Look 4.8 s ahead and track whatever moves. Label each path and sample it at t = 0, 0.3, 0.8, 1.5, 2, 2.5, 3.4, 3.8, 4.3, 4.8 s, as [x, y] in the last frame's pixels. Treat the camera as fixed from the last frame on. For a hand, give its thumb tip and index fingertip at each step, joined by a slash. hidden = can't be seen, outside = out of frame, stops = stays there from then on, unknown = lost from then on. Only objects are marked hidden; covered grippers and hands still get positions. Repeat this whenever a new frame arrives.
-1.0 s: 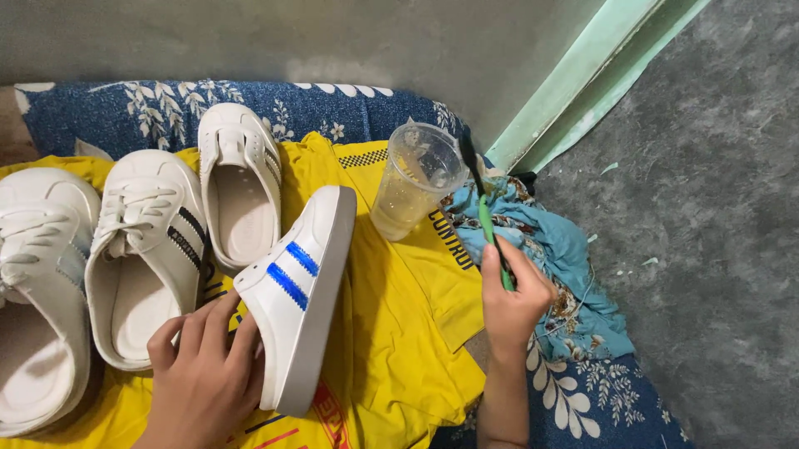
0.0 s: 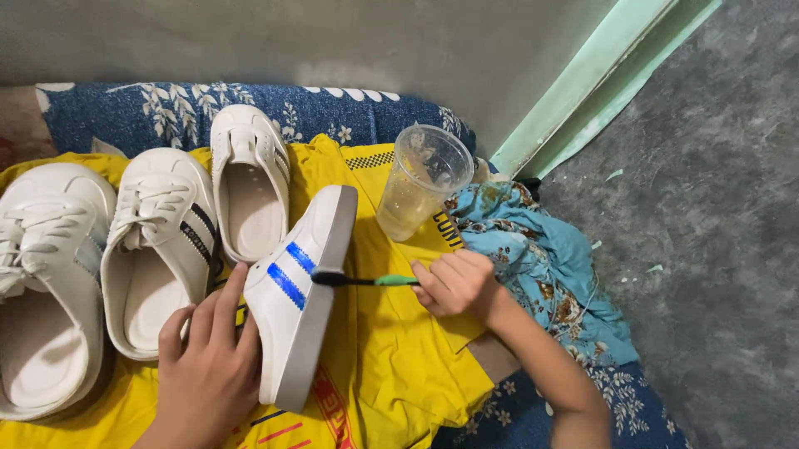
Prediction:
green and black toothbrush: [381, 281] [373, 285] [378, 295] [393, 269] [393, 263] [390, 254] [389, 281] [389, 282] [375, 297] [368, 299]
right hand: [415, 291]/[416, 270] [405, 287]/[405, 275] [410, 290]/[401, 290] [418, 279]/[420, 268] [419, 273]/[418, 269] [416, 271]/[408, 256] [419, 285]/[412, 271] [424, 281]/[412, 273] [409, 296]/[401, 283] [405, 299]/[395, 282]

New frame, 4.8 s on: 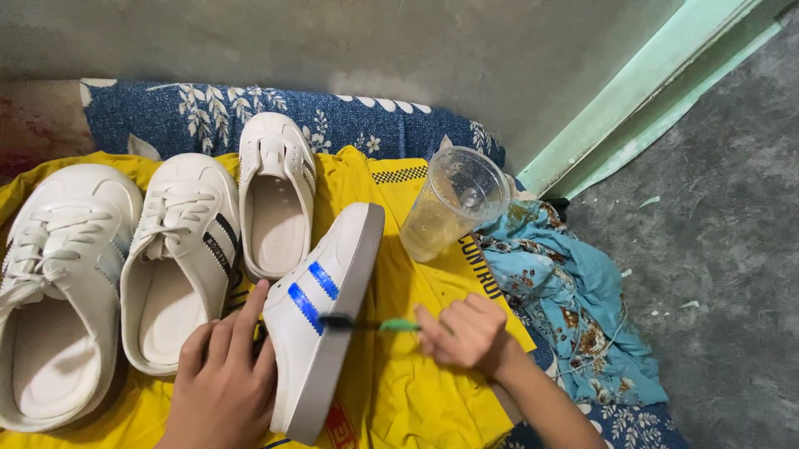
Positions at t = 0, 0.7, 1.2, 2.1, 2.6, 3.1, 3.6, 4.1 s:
green and black toothbrush: [385, 326] [388, 335] [391, 314] [393, 292] [417, 263] [418, 289] [409, 294] [413, 230]
left hand: [265, 357]/[269, 328] [265, 361]/[268, 331] [273, 360]/[270, 331] [276, 357]/[270, 329] [276, 359]/[272, 326] [278, 360]/[272, 329] [276, 361]/[274, 323] [272, 367]/[266, 345]
right hand: [423, 330]/[414, 309] [430, 325]/[420, 319] [422, 323]/[415, 310] [425, 310]/[420, 295] [442, 286]/[437, 277] [450, 292]/[434, 287] [440, 307]/[428, 289] [445, 270]/[442, 239]

